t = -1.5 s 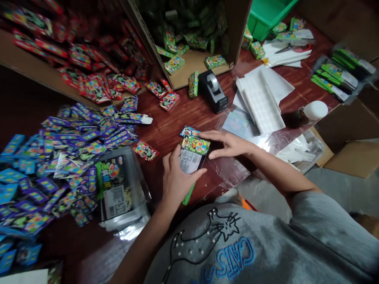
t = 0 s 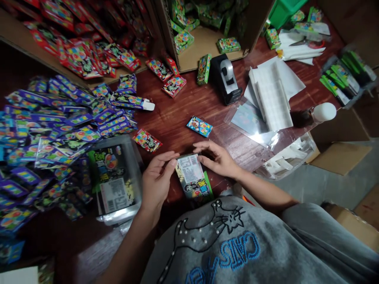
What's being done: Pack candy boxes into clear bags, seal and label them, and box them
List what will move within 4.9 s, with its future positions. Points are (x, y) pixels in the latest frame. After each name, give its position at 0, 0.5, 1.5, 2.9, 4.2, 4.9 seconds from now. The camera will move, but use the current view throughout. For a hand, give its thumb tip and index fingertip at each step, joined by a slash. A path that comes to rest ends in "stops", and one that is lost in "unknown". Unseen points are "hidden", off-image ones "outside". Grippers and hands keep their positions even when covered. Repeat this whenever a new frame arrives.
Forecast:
printed clear candy bag: (194, 179) (196, 180) (212, 183) stops
white sticker sheet: (269, 93) (269, 93) (281, 115) (235, 168) (236, 160) (236, 155)
left hand: (176, 160)/(173, 156) (184, 161)/(181, 159) (249, 161)/(239, 118) (226, 140)/(218, 144) (225, 137)/(217, 139) (232, 140)/(221, 131)
right hand: (199, 158)/(193, 150) (194, 156)/(196, 156) (297, 120)/(286, 130) (250, 142)/(245, 144) (262, 129)/(256, 143) (281, 124)/(271, 125)

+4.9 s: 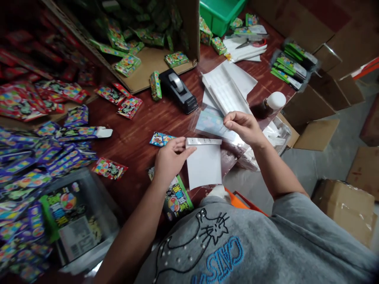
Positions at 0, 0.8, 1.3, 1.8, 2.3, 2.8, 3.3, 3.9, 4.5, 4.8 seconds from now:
printed clear candy bag: (175, 197) (162, 204) (156, 211) (129, 218) (148, 228) (145, 228) (135, 233) (141, 231) (141, 238) (141, 239)
blue candy box: hidden hidden hidden (115, 165) (104, 192) (77, 234) (116, 217) hidden hidden hidden
left hand: (193, 148)/(184, 142) (151, 187)/(150, 181) (145, 195)/(134, 185) unknown
right hand: (225, 125)/(224, 126) (150, 184)/(126, 168) (146, 187)/(122, 166) (135, 192)/(143, 141) (119, 177)/(87, 157) (97, 218)/(59, 179) (126, 214)/(98, 185) (137, 216)/(129, 174) (130, 222)/(119, 177) (140, 225)/(116, 195)

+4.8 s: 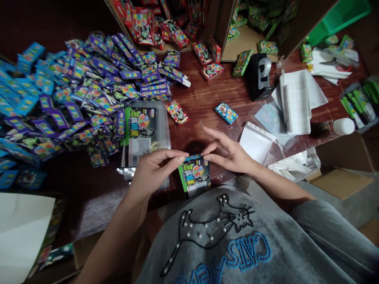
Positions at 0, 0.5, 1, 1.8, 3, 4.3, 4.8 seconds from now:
printed clear candy bag: (195, 174) (198, 175) (154, 186) (79, 199) (79, 199) (79, 199) hidden
red candy box: (177, 112) (177, 112) (177, 112) (177, 112) (177, 112) (181, 117) (198, 103)
printed clear candy bag: hidden hidden (130, 132) (121, 157) (194, 154) (197, 149) (197, 149)
left hand: (185, 160)/(184, 158) (190, 161)/(189, 159) (115, 178)/(115, 172) (72, 156)/(113, 144) (195, 150)/(191, 144) (178, 122)/(179, 110) (192, 103)/(195, 93)
right hand: (207, 162)/(202, 129) (199, 160)/(198, 155) (163, 166)/(151, 146) (147, 194)/(150, 185) (197, 142)/(202, 146) unknown

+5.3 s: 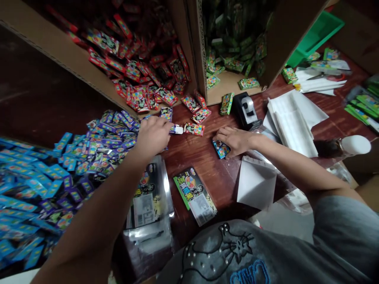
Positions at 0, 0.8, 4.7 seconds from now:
blue candy box: (221, 148) (220, 140) (229, 152)
purple candy box with open flap: (172, 129) (192, 171) hidden
left hand: (170, 133)/(173, 126) (190, 176)/(186, 165) (218, 155)/(210, 144)
right hand: (226, 159)/(214, 140) (191, 155)/(184, 150) (236, 163)/(226, 139)

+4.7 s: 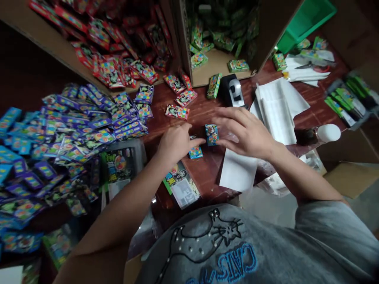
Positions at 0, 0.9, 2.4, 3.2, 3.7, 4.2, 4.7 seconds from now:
blue candy box: (211, 134) hidden hidden hidden (214, 123) stops
red candy box: (177, 112) (177, 112) (177, 112) (177, 112) (177, 112) (177, 112) (178, 101)
blue candy box: (195, 148) (174, 144) (179, 143) (179, 152) (187, 154) (185, 150) (185, 150)
purple candy box: hidden hidden (194, 136) (195, 142) (197, 149) (198, 138) (198, 138)
green candy box: (214, 85) (214, 85) (214, 85) (214, 85) (214, 85) (214, 84) (222, 123)
left hand: (203, 141)/(194, 129) (173, 152)/(163, 138) (184, 149)/(171, 127) (183, 158)/(173, 133) (189, 159)/(182, 129) (199, 133)/(191, 117) (187, 110)/(178, 83)
right hand: (218, 146)/(208, 121) (145, 137)/(136, 121) (199, 152)/(188, 128) (194, 141)/(176, 133) (203, 142)/(185, 147) (207, 97)/(206, 69) (231, 116)/(217, 130)

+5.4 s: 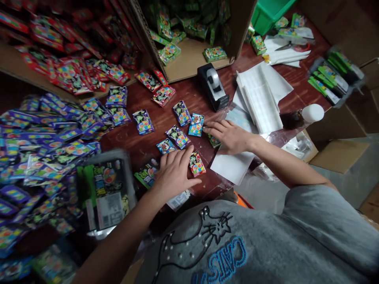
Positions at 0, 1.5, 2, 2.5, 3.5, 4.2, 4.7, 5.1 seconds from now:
red candy box: (197, 163) hidden (205, 131) stops
printed clear candy bag: (163, 185) (162, 198) (175, 202) (147, 202) (156, 194) (159, 191) (162, 186) (163, 188)
blue candy box: (166, 147) (166, 147) (158, 159) (169, 182) (170, 180) hidden hidden hidden
purple candy box: (178, 136) (177, 143) (173, 154) (180, 175) (179, 170) (180, 176) hidden hidden
green candy box: (214, 139) (218, 126) stops
stack of printed clear bags: (107, 193) (107, 193) (107, 193) (94, 207) (98, 204) stops
left hand: (196, 176)/(191, 146) (165, 203)/(173, 166) (193, 198)/(182, 173) (169, 198)/(148, 181) (176, 193)/(157, 174) (178, 191)/(162, 173) (176, 185)/(159, 168) (177, 189)/(162, 170)
right hand: (216, 152)/(203, 131) (193, 147)/(162, 140) (175, 163)/(154, 149) (184, 183)/(165, 171) (191, 179)/(174, 161) (191, 184)/(173, 167) (184, 187)/(168, 167) (219, 142)/(203, 117)

